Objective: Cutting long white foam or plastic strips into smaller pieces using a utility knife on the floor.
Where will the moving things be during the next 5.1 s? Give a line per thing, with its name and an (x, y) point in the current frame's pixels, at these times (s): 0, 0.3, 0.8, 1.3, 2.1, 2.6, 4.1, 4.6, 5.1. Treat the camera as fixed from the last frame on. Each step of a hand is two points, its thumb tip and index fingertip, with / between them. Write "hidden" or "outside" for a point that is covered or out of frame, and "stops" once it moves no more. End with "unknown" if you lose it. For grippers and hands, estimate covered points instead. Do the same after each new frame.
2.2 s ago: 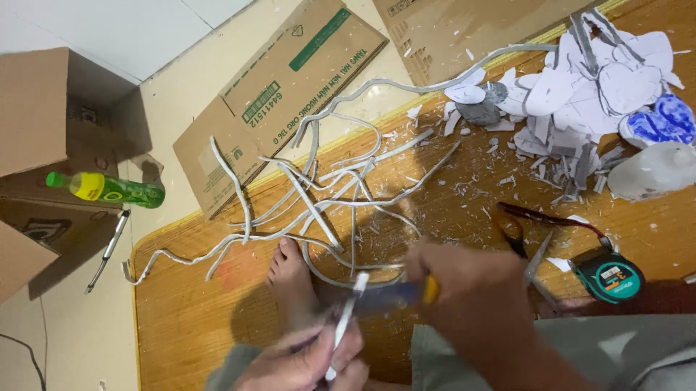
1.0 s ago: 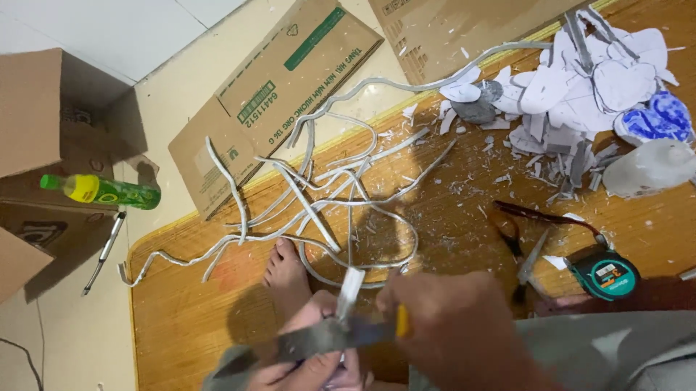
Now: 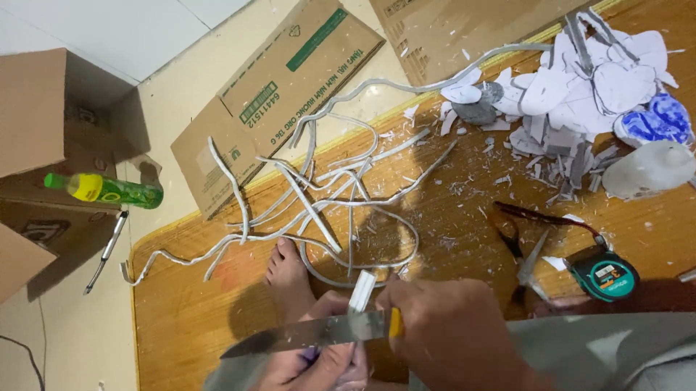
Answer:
yellow-handled knife: (364, 326) (387, 301) (370, 328) (443, 249) (373, 328) (386, 284) (389, 293) (363, 331) (433, 236)
short white foam strip: (357, 307) (351, 314) (353, 308) (339, 319) (350, 315) (338, 324) (341, 326) (344, 312) (345, 328)
left hand: (357, 344)/(373, 325) (347, 347)/(361, 332) (348, 340)/(354, 317) (329, 341)/(347, 339) (341, 344)/(354, 323) (327, 337)/(338, 318) (324, 344)/(348, 342) (335, 345)/(353, 321) (333, 359)/(355, 362)
right hand: (385, 313)/(397, 313) (404, 283)/(422, 287) (379, 322)/(399, 315) (458, 256)/(454, 248) (383, 308)/(400, 310) (395, 287)/(404, 285) (395, 287)/(413, 288) (382, 313)/(388, 315) (417, 251)/(438, 266)

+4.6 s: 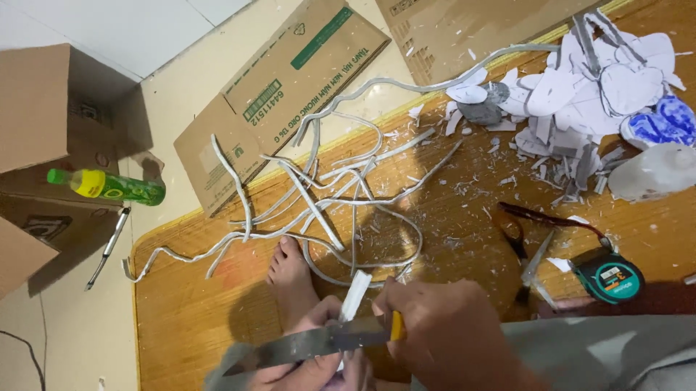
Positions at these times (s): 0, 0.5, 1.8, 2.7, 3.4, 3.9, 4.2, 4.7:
yellow-handled knife: (367, 331) (439, 236) (369, 330) (368, 330) (427, 271) (365, 339) (369, 343) (466, 199)
short white foam strip: (348, 312) (349, 328) (355, 309) (350, 312) (351, 330) (356, 318) (358, 322) (366, 350)
left hand: (338, 345)/(357, 321) (337, 359)/(358, 362) (336, 304)/(327, 283) (348, 341)/(365, 320) (333, 347)/(349, 346) (358, 342)/(360, 339) (359, 348)/(368, 329) (351, 375)/(363, 358)
right hand: (386, 314)/(392, 316) (423, 251)/(444, 267) (383, 316)/(398, 314) (385, 314)/(391, 315) (433, 267)/(437, 272) (388, 325)/(392, 325) (380, 327)/(397, 326) (453, 220)/(440, 220)

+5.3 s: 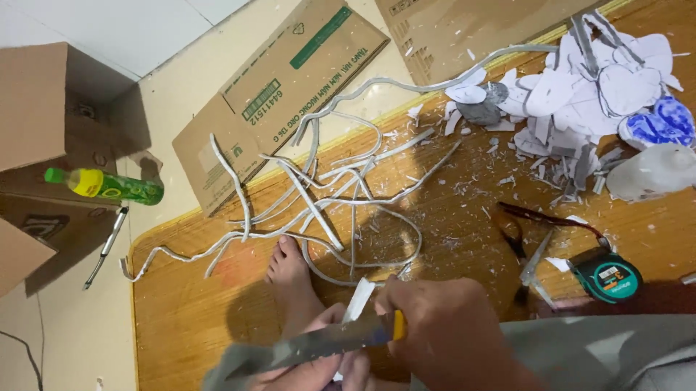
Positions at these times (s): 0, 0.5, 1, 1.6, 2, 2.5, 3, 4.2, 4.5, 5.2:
yellow-handled knife: (369, 331) (424, 260) (369, 332) (373, 322) (373, 311) (405, 266) (373, 311) (451, 226) (371, 324) (369, 332)
short white foam strip: (351, 315) (351, 332) (353, 314) (352, 308) (351, 297) (340, 311) (342, 296) (340, 313) (349, 308) (356, 310)
left hand: (335, 347)/(364, 320) (334, 354)/(363, 336) (334, 349)/(351, 313) (338, 340)/(358, 327) (338, 325)/(348, 340) (324, 322)/(336, 348) (324, 324)/(349, 330) (328, 328)/(345, 347) (326, 337)/(350, 312) (364, 349)/(360, 325)
right hand: (381, 333)/(393, 319) (425, 265)/(430, 265) (386, 327)/(393, 323) (392, 304)/(399, 308) (398, 302)/(396, 299) (404, 273)/(408, 268) (385, 316)/(403, 324) (454, 225)/(466, 254) (386, 306)/(403, 313) (374, 320)/(399, 321)

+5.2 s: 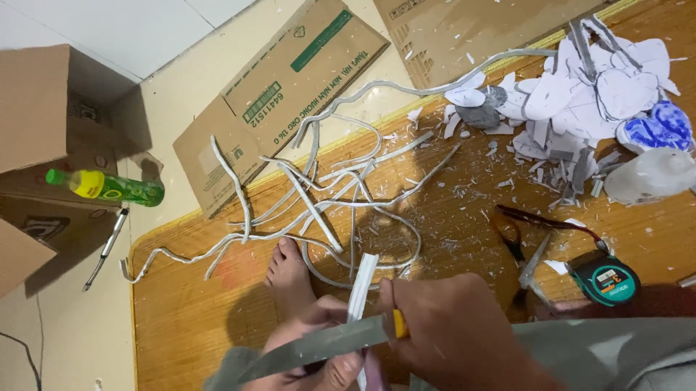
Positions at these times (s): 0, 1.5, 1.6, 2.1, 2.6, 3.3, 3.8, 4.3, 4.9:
yellow-handled knife: (369, 331) (381, 309) (385, 299) (521, 181) (373, 327) (385, 311) (374, 333) (380, 320) (373, 340)
short white foam strip: (356, 310) (358, 301) (355, 303) (349, 315) (360, 309) (354, 337) (351, 320) (358, 338) (356, 323)
left hand: (364, 348)/(359, 325) (343, 344)/(362, 357) (347, 341)/(354, 379) (345, 348)/(374, 311) (359, 359)/(367, 364) (346, 341)/(365, 319) (343, 354)/(355, 324) (311, 347)/(351, 337) (353, 371)/(359, 338)
right hand: (373, 320)/(398, 320) (396, 270)/(420, 291) (412, 256)/(430, 291) (525, 188)/(522, 195) (367, 328)/(399, 315) (386, 293)/(410, 306) (375, 317)/(397, 320) (386, 290)/(407, 296) (380, 303)/(398, 314)

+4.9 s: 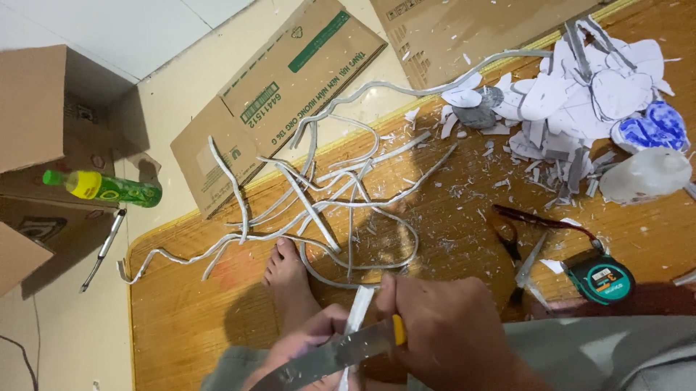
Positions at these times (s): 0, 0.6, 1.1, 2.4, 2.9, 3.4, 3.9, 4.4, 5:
yellow-handled knife: (370, 341) (391, 296) (374, 324) (363, 332) (361, 319) (353, 333) (358, 330) (355, 334) (355, 325)
short white foam strip: (353, 324) (344, 342) (347, 315) (341, 315) (338, 301) (330, 314) (336, 310) (333, 314) (335, 302)
left hand: (351, 372)/(356, 339) (337, 348)/(354, 343) (304, 338)/(329, 318) (347, 341)/(341, 324) (321, 338)/(333, 311) (334, 344)/(327, 324) (341, 341)/(340, 329) (277, 348)/(344, 338) (285, 330)/(343, 326)
right hand: (377, 304)/(395, 315) (403, 265)/(415, 289) (388, 281)/(410, 313) (379, 315)/(389, 322) (369, 346)/(381, 319) (362, 356)/(382, 332) (362, 353)/(384, 344) (361, 358)/(382, 356) (356, 344)/(376, 335)

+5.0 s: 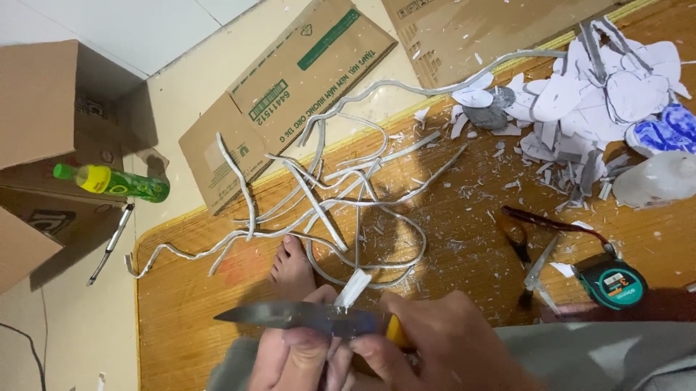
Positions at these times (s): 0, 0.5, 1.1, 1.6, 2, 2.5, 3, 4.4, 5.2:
yellow-handled knife: (364, 324) (370, 314) (424, 262) (373, 321) (378, 322) (380, 307) (484, 185) (374, 321) (383, 320)
short white foam strip: (345, 301) (346, 295) (317, 312) (352, 300) (356, 304) (337, 316) (328, 301) (353, 305) (358, 304)
left hand: (295, 327)/(352, 324) (304, 316)/(339, 323) (279, 298)/(328, 340) (339, 330)/(342, 322) (308, 273)/(307, 258) (314, 320)/(342, 297) (311, 326)/(329, 338) (334, 339)/(357, 322) (326, 337)/(347, 313)
right hand: (366, 343)/(385, 334) (368, 336)/(391, 323) (417, 283)/(429, 302) (372, 341)/(386, 317) (373, 338)/(389, 314) (378, 325)/(400, 329) (478, 213)/(501, 267) (369, 339)/(401, 327) (380, 338)/(403, 330)

